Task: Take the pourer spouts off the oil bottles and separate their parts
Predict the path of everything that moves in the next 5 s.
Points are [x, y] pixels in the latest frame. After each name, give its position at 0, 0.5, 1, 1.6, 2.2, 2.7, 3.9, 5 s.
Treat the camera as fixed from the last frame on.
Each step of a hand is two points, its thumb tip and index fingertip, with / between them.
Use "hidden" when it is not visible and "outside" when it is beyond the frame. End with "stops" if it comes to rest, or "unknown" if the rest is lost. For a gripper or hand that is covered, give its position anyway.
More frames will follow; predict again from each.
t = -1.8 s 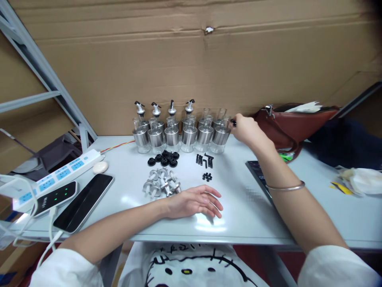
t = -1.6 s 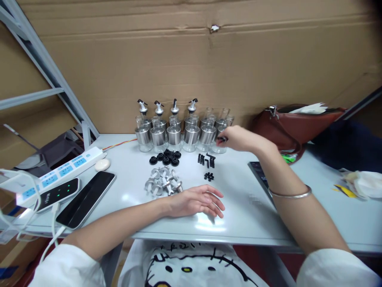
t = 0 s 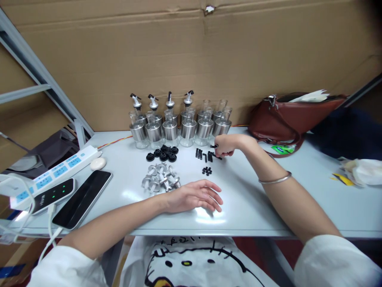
silver pourer spout body: [215, 147] [213, 147] [204, 147] [213, 143] [206, 144] [207, 142] [204, 147] [200, 174]
black spout lever: [214, 146] [211, 146] [203, 147] [212, 142] [205, 143] [206, 141] [203, 145] [196, 169]
right hand: [221, 156]/[224, 157] [214, 154]/[216, 156] [206, 153]/[204, 151] [214, 148]/[214, 151] [207, 149]/[206, 148] [207, 149]/[207, 148] [208, 154]/[198, 154] [188, 187]/[195, 182]

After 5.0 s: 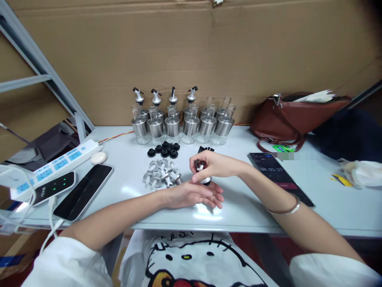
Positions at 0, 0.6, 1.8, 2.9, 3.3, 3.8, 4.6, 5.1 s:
silver pourer spout body: [202, 171] [202, 181] [200, 184] [200, 183] stops
black spout lever: [199, 165] [201, 173] hidden [221, 159] [220, 159] [215, 157] [211, 150] [211, 150]
left hand: [212, 194]/[221, 193] [217, 197]/[206, 201] [217, 199]/[210, 196] [217, 199]/[211, 193] [218, 200]/[212, 193] [218, 199]/[212, 193] [217, 189]/[213, 193] [219, 192]/[214, 192]
right hand: [190, 182]/[197, 178] [186, 179]/[194, 178] [194, 161]/[197, 171] [224, 155]/[222, 159] [223, 156]/[224, 160] [216, 157]/[221, 165] [199, 169]/[200, 174] [194, 167]/[208, 179]

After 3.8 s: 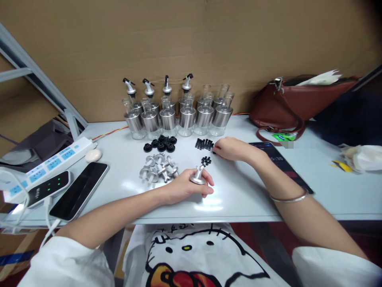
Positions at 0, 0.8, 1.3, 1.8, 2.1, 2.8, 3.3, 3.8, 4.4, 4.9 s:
silver pourer spout body: [198, 176] [196, 173] [196, 174] [197, 172] [194, 167] [196, 172] [196, 172] [198, 174] stops
black spout lever: [213, 149] [208, 142] [208, 142] [208, 142] [208, 142] hidden hidden hidden hidden hidden
left hand: [216, 193]/[210, 186] [214, 182]/[211, 186] [216, 185]/[212, 185] [211, 178]/[214, 183] [198, 166]/[219, 177] [206, 177]/[223, 182] [206, 176]/[222, 182] [216, 183]/[221, 181] [216, 187]/[219, 181] [215, 188]/[220, 182]
right hand: [215, 149]/[220, 157] [196, 162]/[197, 167] [190, 160]/[205, 172] [190, 156]/[208, 169] [189, 153]/[206, 164] [206, 153]/[211, 150] [214, 155]/[207, 158] [215, 160]/[206, 159] [210, 165]/[201, 161] [207, 168]/[198, 166]

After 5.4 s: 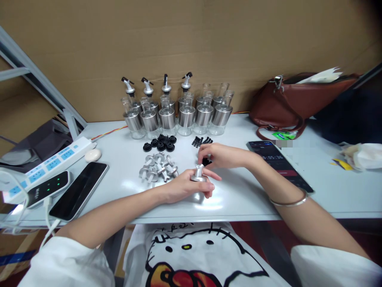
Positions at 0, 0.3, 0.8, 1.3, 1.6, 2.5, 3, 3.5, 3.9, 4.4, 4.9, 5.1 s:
silver pourer spout body: [198, 174] [198, 174] [197, 172] [196, 181] [194, 182] [196, 162] [191, 155] [193, 150] [193, 150] [197, 149] [195, 146] [193, 150]
black ribbed stopper: hidden hidden hidden hidden hidden [189, 162] [185, 155] [187, 150] [187, 150] [191, 149] [186, 148] [182, 148]
left hand: [216, 187]/[219, 182] [216, 186]/[219, 181] [213, 189]/[200, 184] [211, 204]/[211, 204] [212, 202]/[192, 201] [193, 171]/[191, 158] [186, 161]/[183, 152] [183, 141]/[180, 161] [186, 141]/[182, 158] [188, 148]/[187, 157] [182, 139]/[184, 155] [181, 135]/[179, 159]
right hand: [206, 169]/[200, 167] [198, 153]/[200, 156] [189, 167]/[207, 171] [188, 173]/[208, 181] [187, 183]/[200, 180] [197, 153]/[214, 165] [192, 157]/[199, 170] [194, 156]/[198, 152] [194, 155]/[197, 154] [199, 145]/[207, 160] [198, 146]/[204, 159] [197, 150]/[199, 160]

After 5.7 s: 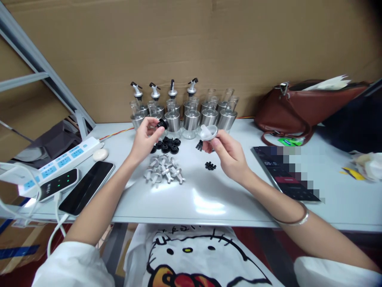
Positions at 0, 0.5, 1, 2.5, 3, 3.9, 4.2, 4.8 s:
silver pourer spout body: [208, 133] [207, 135] [195, 141] [179, 174] stops
black ribbed stopper: [162, 125] [158, 139] [158, 142] hidden hidden hidden hidden hidden
glass oil bottle with steel sleeve: [192, 105] [192, 105] [192, 105] [192, 105] [192, 105] [204, 126] [213, 139] [207, 182]
silver pourer spout with black lever: [192, 86] [192, 86] [192, 86] [192, 86] [192, 86] [209, 81] [225, 76] [208, 130]
left hand: [164, 128]/[159, 125] [157, 138]/[160, 135] [157, 141]/[160, 138] [178, 158]/[177, 160] [218, 224]/[233, 208] [228, 236]/[237, 208] [227, 233]/[230, 191] [211, 220]/[225, 190]
right hand: [212, 140]/[206, 145] [211, 142]/[205, 149] [199, 149]/[196, 148] [186, 175]/[184, 180] [207, 98]/[208, 87] unknown

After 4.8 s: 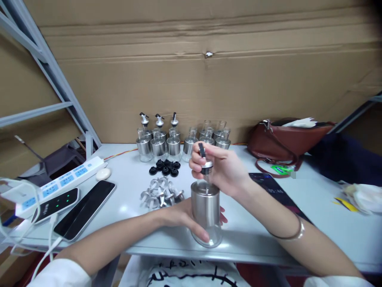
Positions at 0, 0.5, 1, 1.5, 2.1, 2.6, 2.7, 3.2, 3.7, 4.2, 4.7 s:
glass oil bottle with steel sleeve: [206, 207] [197, 200] [200, 201] [203, 227] [202, 224] [201, 219] [204, 221] [203, 219] [210, 188] [194, 150] [190, 150]
silver pourer spout with black lever: [205, 160] [189, 163] [201, 156] [194, 168] [196, 166] [196, 166] [201, 156] [211, 161] [225, 139] [212, 136] [208, 140]
left hand: [210, 249]/[223, 217] [214, 221]/[210, 209] [215, 222]/[207, 205] [193, 265]/[220, 238] [197, 270]/[218, 235] [202, 260]/[218, 231] [203, 265]/[219, 235] [207, 257]/[220, 231] [212, 234]/[226, 213] [215, 219]/[224, 215] [215, 225]/[219, 222]
right hand: [200, 143]/[203, 151] [181, 164]/[180, 147] [191, 158]/[207, 167] [190, 176]/[192, 185] [182, 171]/[191, 177] [176, 172]/[195, 172] [179, 161]/[192, 165] [199, 184]/[202, 173] [203, 153]/[208, 151] [197, 138]/[203, 137] [197, 142]/[196, 134]

